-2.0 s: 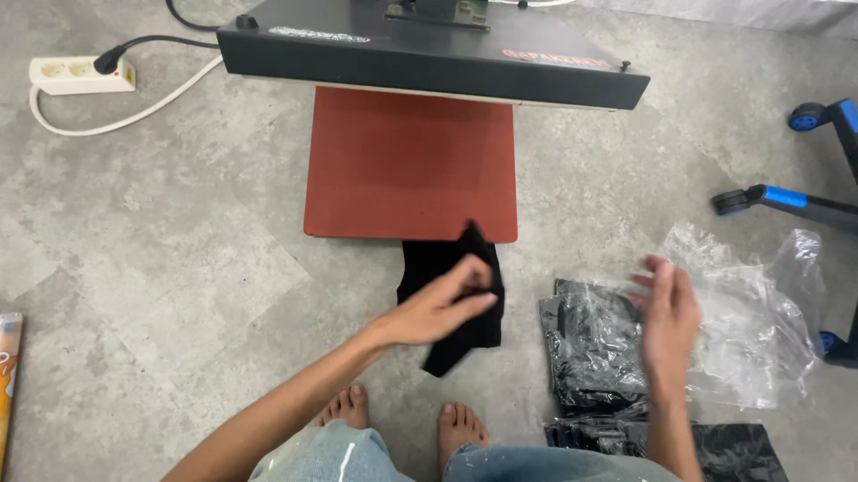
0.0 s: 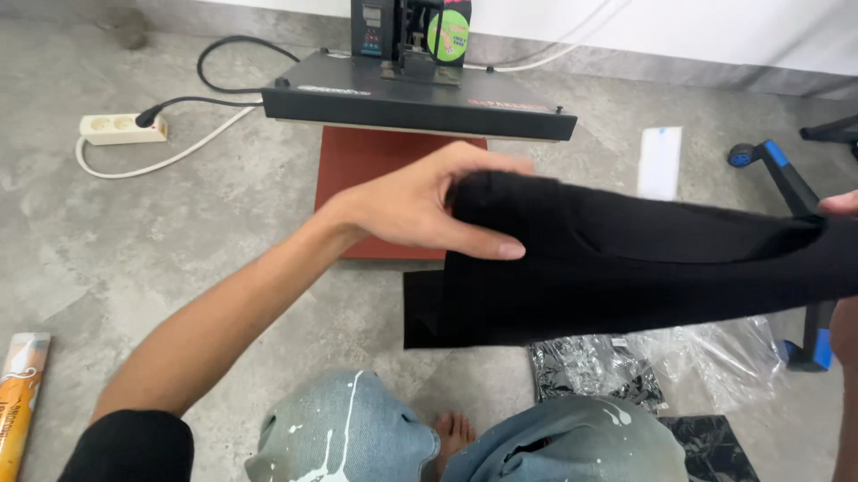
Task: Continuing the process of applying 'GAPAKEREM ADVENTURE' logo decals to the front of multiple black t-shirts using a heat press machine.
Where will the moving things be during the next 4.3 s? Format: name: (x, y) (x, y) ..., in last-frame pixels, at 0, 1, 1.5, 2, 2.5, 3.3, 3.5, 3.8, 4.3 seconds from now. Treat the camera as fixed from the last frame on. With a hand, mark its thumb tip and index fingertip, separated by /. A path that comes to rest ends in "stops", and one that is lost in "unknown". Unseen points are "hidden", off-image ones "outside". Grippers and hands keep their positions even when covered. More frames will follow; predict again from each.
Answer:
black t-shirt: (630, 268) (423, 318) (406, 294) (418, 302) (407, 315) (405, 270) (406, 267) (404, 263) (404, 261)
left hand: (513, 263)/(550, 209) (267, 304)/(211, 272) (239, 235)/(234, 264) (233, 259)/(250, 275) (301, 266)/(302, 273) (326, 171)/(323, 179) (318, 164)/(317, 168) (319, 147)/(316, 149) (320, 146)/(308, 137)

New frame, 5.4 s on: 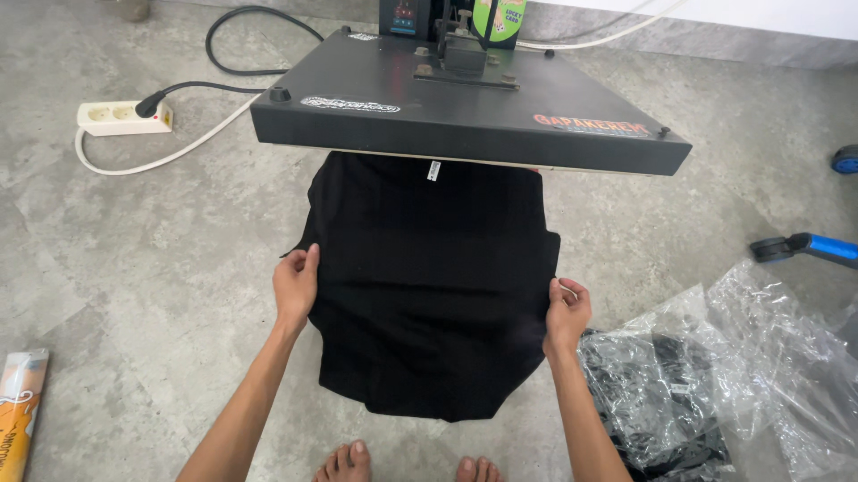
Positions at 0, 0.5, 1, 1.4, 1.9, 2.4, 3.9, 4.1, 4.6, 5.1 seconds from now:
left hand: (313, 253)/(320, 268) (306, 187)/(304, 188) (331, 139)/(322, 145) (335, 128)/(323, 145) (316, 245)/(327, 279) (310, 256)/(319, 259) (419, 199)/(409, 161) (414, 211)/(398, 172) (365, 294)/(335, 251) outside
right hand: (555, 290)/(563, 291) (561, 202)/(562, 198) (550, 157)/(558, 161) (550, 155)/(557, 156) (555, 258)/(542, 273) (550, 265)/(560, 266) (475, 189)/(486, 170) (471, 203)/(479, 178) (378, 281)/(382, 238) outside

